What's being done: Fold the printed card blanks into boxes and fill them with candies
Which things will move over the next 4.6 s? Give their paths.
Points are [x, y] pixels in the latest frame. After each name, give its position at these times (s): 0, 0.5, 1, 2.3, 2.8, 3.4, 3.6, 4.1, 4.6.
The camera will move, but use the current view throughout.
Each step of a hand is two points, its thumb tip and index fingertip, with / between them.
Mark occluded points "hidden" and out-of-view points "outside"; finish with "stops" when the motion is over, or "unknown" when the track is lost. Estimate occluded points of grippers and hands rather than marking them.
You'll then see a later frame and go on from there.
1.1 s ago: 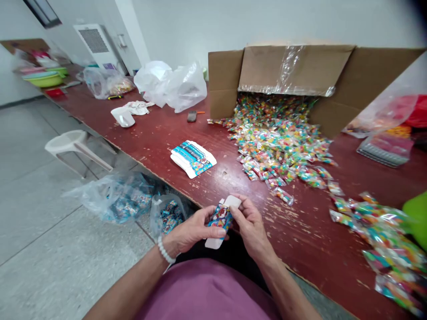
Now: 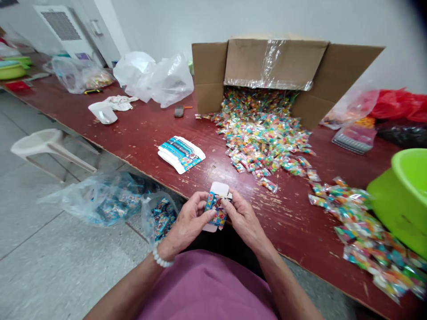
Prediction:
blue printed card box: [216, 207] [214, 217] [213, 220] [214, 208] [212, 201] [225, 218] [221, 216] [221, 225] [217, 222]
clear packet of colorful candy: [268, 185] [268, 185] [268, 185] [269, 183] [225, 207] [232, 207] hidden hidden hidden
left hand: [219, 211]/[216, 200] [216, 211]/[213, 199] [215, 204]/[215, 197] [223, 201]/[219, 194] [210, 193]/[201, 187] [228, 230]/[233, 215] [226, 221]/[232, 212] [226, 207]/[234, 212] [219, 197]/[231, 202]
right hand: [221, 200]/[219, 186] [222, 200]/[221, 202] [224, 203]/[223, 204] [268, 183]/[272, 180] [233, 206]/[232, 208] [238, 198]/[240, 188] [244, 197]/[247, 186] [227, 208]/[226, 210] [224, 207]/[223, 209]

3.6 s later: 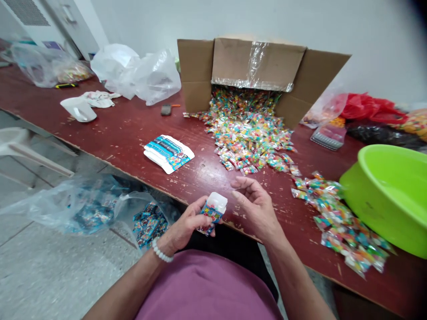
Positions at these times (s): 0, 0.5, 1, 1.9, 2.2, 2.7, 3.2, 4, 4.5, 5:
blue printed card box: [211, 214] [210, 224] [206, 221] [146, 232] hidden hidden hidden hidden hidden hidden
blue printed card box: [171, 152] [171, 152] [171, 152] [171, 152] [171, 152] [173, 153] [208, 187] [201, 173] [205, 218] [206, 207]
left hand: [215, 219]/[222, 210] [215, 206]/[223, 210] [208, 195]/[220, 200] [144, 218]/[152, 215] [152, 195]/[152, 188] [181, 168]/[173, 158] [209, 201]/[202, 184] [203, 183]/[195, 171] [216, 228]/[223, 224] [222, 222]/[220, 222]
right hand: [232, 194]/[235, 183] [216, 206]/[215, 208] [213, 205]/[212, 207] [217, 204]/[219, 196] [217, 204]/[218, 199] [219, 203]/[217, 202] [216, 189]/[216, 183] [219, 184]/[231, 167] [215, 199]/[213, 200] [211, 209]/[209, 193]

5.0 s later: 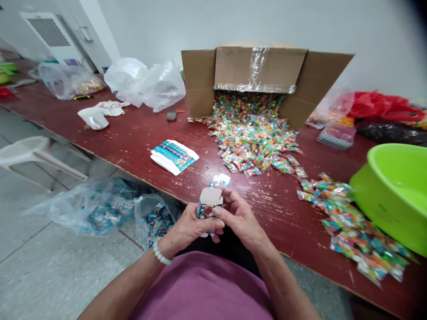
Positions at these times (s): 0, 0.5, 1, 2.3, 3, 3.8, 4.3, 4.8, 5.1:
blue printed card box: [208, 207] [214, 210] [212, 220] [206, 205] [200, 203] [212, 219] [207, 222] [206, 221] [204, 222]
clear packet of colorful candy: hidden hidden hidden [251, 171] [248, 182] hidden hidden hidden hidden
left hand: [225, 222]/[223, 222] [217, 210]/[206, 189] [215, 209]/[212, 199] [213, 197]/[215, 195] [199, 199]/[196, 187] [221, 226]/[224, 207] [212, 203]/[220, 206] [207, 195]/[220, 202] [207, 198]/[218, 203]
right hand: [213, 209]/[212, 193] [221, 199]/[226, 187] [219, 202]/[219, 196] [247, 173]/[245, 170] [254, 176]/[255, 178] [225, 203]/[221, 204] [215, 208]/[213, 206] [210, 210]/[213, 208] [209, 208]/[211, 209]

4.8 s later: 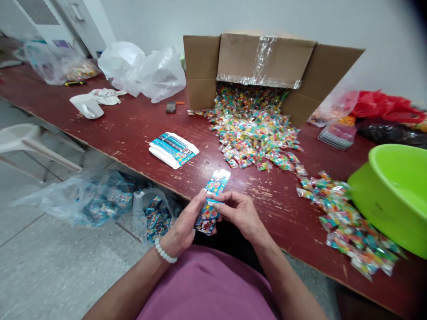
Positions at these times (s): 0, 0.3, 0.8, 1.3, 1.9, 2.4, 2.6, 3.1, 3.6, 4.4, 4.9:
blue printed card box: [207, 216] [205, 217] [197, 215] [177, 214] hidden hidden hidden hidden hidden hidden hidden
blue printed card box: [218, 182] [218, 182] [218, 182] [218, 182] [217, 188] [210, 207] [205, 228] [203, 213] [208, 208] [206, 216] [203, 219]
left hand: [208, 190]/[221, 197] [208, 193]/[219, 198] [201, 194]/[211, 204] [179, 194]/[187, 194] [164, 205]/[163, 197] [210, 201]/[212, 195] [210, 229]/[225, 228] [218, 214]/[218, 216] [209, 208]/[203, 189] [206, 203]/[207, 197] [202, 198]/[216, 209]
right hand: [212, 205]/[214, 204] [210, 203]/[211, 205] [201, 204]/[199, 204] [193, 219]/[184, 201] [215, 189]/[225, 174] [220, 187]/[222, 186] [214, 197]/[213, 195] [210, 203]/[209, 204] [215, 196]/[216, 193] [214, 198]/[218, 193] [213, 204]/[214, 206]

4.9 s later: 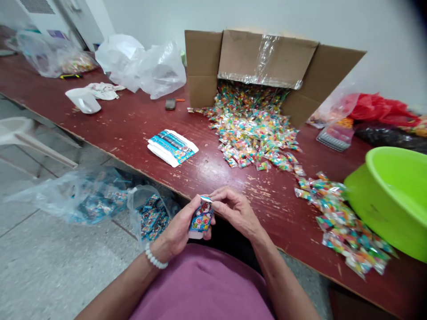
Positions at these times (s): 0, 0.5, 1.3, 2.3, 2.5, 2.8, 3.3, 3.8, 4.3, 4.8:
blue printed card box: [202, 218] [205, 216] [197, 206] [210, 213] [210, 209] [205, 210] [204, 216] [202, 216] [197, 214] [168, 214]
clear packet of colorful candy: [264, 166] [264, 166] [264, 164] [217, 200] [217, 198] hidden hidden hidden hidden hidden
left hand: [201, 196]/[215, 207] [205, 198]/[218, 209] [202, 199]/[199, 188] [211, 227]/[222, 201] [210, 226]/[220, 202] [208, 196]/[216, 202] [205, 189]/[219, 202] [202, 189]/[217, 196] [200, 189]/[213, 194] [171, 198]/[182, 195]
right hand: [212, 202]/[213, 204] [212, 197]/[212, 201] [258, 160]/[263, 161] [220, 194]/[213, 195] [220, 194]/[215, 196] [229, 188]/[225, 185] [213, 201]/[208, 202] [208, 201]/[210, 204] [204, 206]/[200, 203] [200, 202]/[198, 195]

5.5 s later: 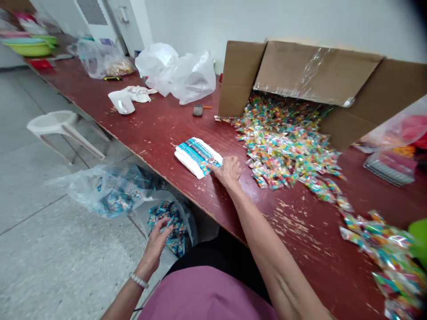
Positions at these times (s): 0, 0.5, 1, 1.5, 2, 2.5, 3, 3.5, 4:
blue printed card box: [202, 156] [218, 172] [207, 248] [226, 227] [233, 245] [227, 266] [223, 250] [224, 261] [221, 265]
left hand: [173, 224]/[171, 220] [168, 201]/[166, 192] [223, 247]/[226, 249] [236, 233]/[232, 225] [231, 231]/[226, 215] [236, 239]/[233, 227] [228, 228]/[227, 222] [223, 222]/[234, 229] [217, 217]/[228, 226]
right hand: [210, 165]/[222, 162] [233, 166]/[233, 166] [221, 214]/[219, 202] [231, 217]/[227, 216] [236, 218]/[235, 219] [237, 230]/[241, 225] [231, 227]/[235, 219] [232, 232]/[232, 226] [230, 241]/[229, 243]

